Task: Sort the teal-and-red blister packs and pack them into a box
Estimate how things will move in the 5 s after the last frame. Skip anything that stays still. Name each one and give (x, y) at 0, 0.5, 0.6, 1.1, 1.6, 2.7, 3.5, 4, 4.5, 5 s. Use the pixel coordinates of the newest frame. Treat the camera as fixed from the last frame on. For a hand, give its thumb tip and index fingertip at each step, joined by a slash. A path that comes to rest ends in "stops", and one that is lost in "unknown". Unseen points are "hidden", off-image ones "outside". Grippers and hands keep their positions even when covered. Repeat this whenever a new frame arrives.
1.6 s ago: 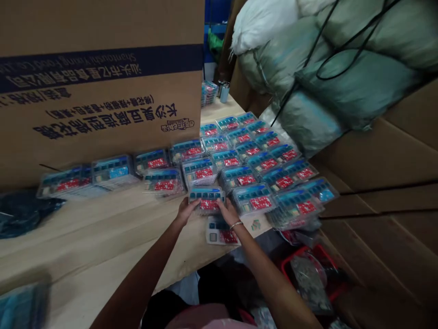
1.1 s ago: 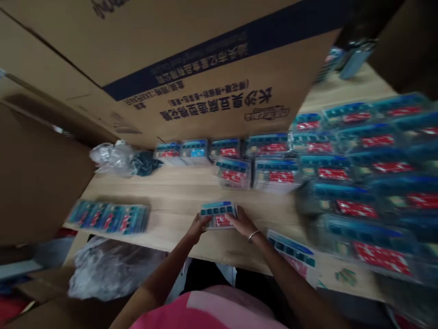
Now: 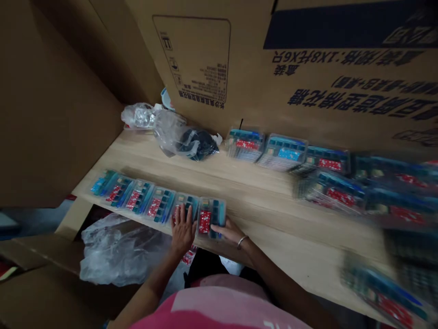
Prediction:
teal-and-red blister pack: hidden hidden hidden (224, 219) (250, 225) hidden hidden hidden hidden hidden
teal-and-red blister pack: (383, 294) (383, 294) (383, 294) (383, 294) (383, 294) (262, 233) (244, 224) (244, 224) (244, 224) hidden
teal-and-red blister pack: (246, 141) (246, 141) (246, 141) (246, 141) (246, 141) (246, 141) (246, 141) (247, 142) (249, 189) (236, 220)
left hand: (194, 221)/(190, 207) (201, 225)/(195, 210) (204, 227)/(198, 212) (217, 229)/(212, 214) (226, 226)/(218, 213) (249, 228)/(240, 223) (245, 243)/(246, 224) (244, 145)/(239, 150) (245, 192)/(233, 185) (241, 244)/(244, 225)
right hand: (209, 226)/(209, 219) (210, 224)/(222, 212) (211, 224)/(221, 216) (229, 222)/(229, 219) (270, 237)/(276, 227) (264, 236)/(266, 228) (254, 150)/(246, 146) (254, 158)/(249, 155) (255, 186)/(248, 178) (247, 223)/(245, 212)

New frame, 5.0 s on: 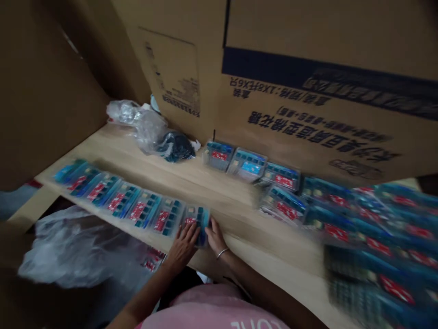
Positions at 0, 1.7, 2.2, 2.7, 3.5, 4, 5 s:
teal-and-red blister pack: (195, 223) (207, 220) stops
stack of teal-and-red blister packs: (284, 206) (276, 202) (282, 206) (243, 237) (232, 231) stops
teal-and-red blister pack: hidden hidden hidden (270, 208) (270, 208) (270, 208) (258, 217)
left hand: (196, 247)/(202, 229) (274, 193)/(253, 178) unknown
right hand: (206, 227)/(207, 216) (302, 213)/(285, 211) (282, 214)/(275, 208) (241, 248)/(237, 245) (273, 212)/(272, 202) (291, 270)/(284, 266) (254, 220)/(260, 205)

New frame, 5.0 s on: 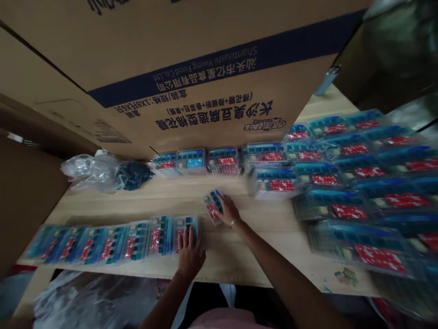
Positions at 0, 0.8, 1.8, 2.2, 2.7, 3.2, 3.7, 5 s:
teal-and-red blister pack: (216, 207) (228, 236) (239, 235) (239, 235) (239, 235) (239, 235) hidden hidden
stack of teal-and-red blister packs: (366, 250) (366, 250) (366, 250) (361, 243) (353, 244) (264, 271) (227, 238) (205, 235)
left hand: (206, 251)/(201, 234) (205, 257)/(201, 232) (198, 246)/(194, 226) (313, 250)/(300, 233) (365, 251)/(349, 244) (256, 251)/(253, 237) (222, 242)/(210, 225) (194, 241)/(188, 223)
right hand: (217, 211)/(218, 195) (227, 242)/(234, 226) (266, 256)/(274, 237) (396, 256)/(403, 245) (381, 251)/(402, 240) (271, 267)/(262, 240) (228, 237)/(229, 228) (212, 232)/(217, 220)

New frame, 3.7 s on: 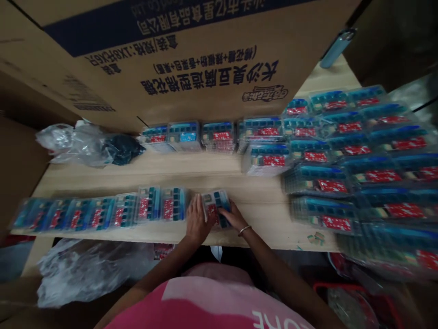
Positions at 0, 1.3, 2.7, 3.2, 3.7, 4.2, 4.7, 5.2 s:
stack of teal-and-red blister packs: (216, 209) (196, 207) (196, 205) stops
left hand: (211, 212)/(200, 198) (184, 212)/(178, 197) (188, 209)/(185, 194) (204, 222)/(203, 201) (206, 221)/(210, 204) (207, 221)/(209, 203) (207, 221)/(209, 203) (207, 223)/(205, 206)
right hand: (217, 208)/(218, 201) (202, 204)/(207, 193) (194, 206)/(193, 193) (220, 216)/(215, 212) (216, 221)/(212, 210) (212, 224)/(211, 209) (215, 224)/(216, 207) (211, 215)/(212, 209)

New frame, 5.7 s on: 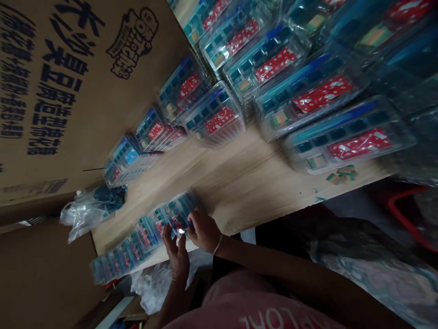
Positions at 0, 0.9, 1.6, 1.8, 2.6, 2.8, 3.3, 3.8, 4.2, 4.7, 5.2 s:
stack of teal-and-red blister packs: (182, 213) (187, 213) (187, 213) (187, 213) (186, 212) (186, 211) (182, 219) (196, 213) (198, 218) stops
teal-and-red blister pack: hidden (192, 209) (242, 184) stops
teal-and-red blister pack: hidden hidden hidden hidden hidden hidden (188, 217) (233, 220) (236, 219) (233, 218) (236, 201)
left hand: (181, 233)/(168, 223) (180, 230)/(174, 220) (203, 224)/(182, 209) (203, 224)/(182, 209) (200, 233)/(179, 218) (200, 237)/(178, 221) (188, 240)/(168, 225) (191, 212)/(189, 194) (187, 217)/(188, 202) (192, 218)/(195, 201) (189, 220)/(191, 204)
right hand: (191, 228)/(187, 221) (210, 211)/(208, 194) (253, 189)/(251, 175) (227, 206)/(219, 198) (188, 222)/(187, 212) (187, 224)/(183, 213) (195, 224)/(196, 204) (239, 230)/(245, 212) (243, 227)/(250, 211) (240, 227)/(247, 211) (244, 212)/(252, 196)

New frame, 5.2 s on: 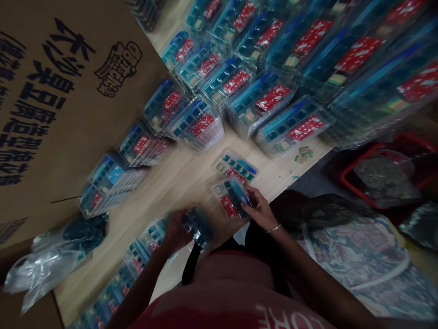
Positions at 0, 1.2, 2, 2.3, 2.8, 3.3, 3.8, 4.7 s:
teal-and-red blister pack: hidden (195, 227) (187, 223) (188, 222) (189, 219) (187, 215) (185, 223) (193, 181)
stack of teal-and-red blister packs: (197, 228) (219, 270) (218, 264) (213, 274) (212, 282) (211, 287) (212, 285) (218, 272)
teal-and-red blister pack: (231, 198) (239, 207) stops
left hand: (189, 230)/(189, 212) (211, 264)/(200, 243) (211, 263)/(201, 241) (205, 270)/(197, 250) (208, 280)/(198, 259) (206, 287)/(195, 265) (208, 284)/(197, 261) (213, 274)/(205, 249)
right hand: (241, 203)/(244, 188) (207, 225)/(202, 213) (201, 230)/(193, 216) (193, 242)/(188, 214) (194, 232)/(186, 209) (191, 232)/(183, 208) (189, 235)/(182, 214) (196, 196)/(190, 175)

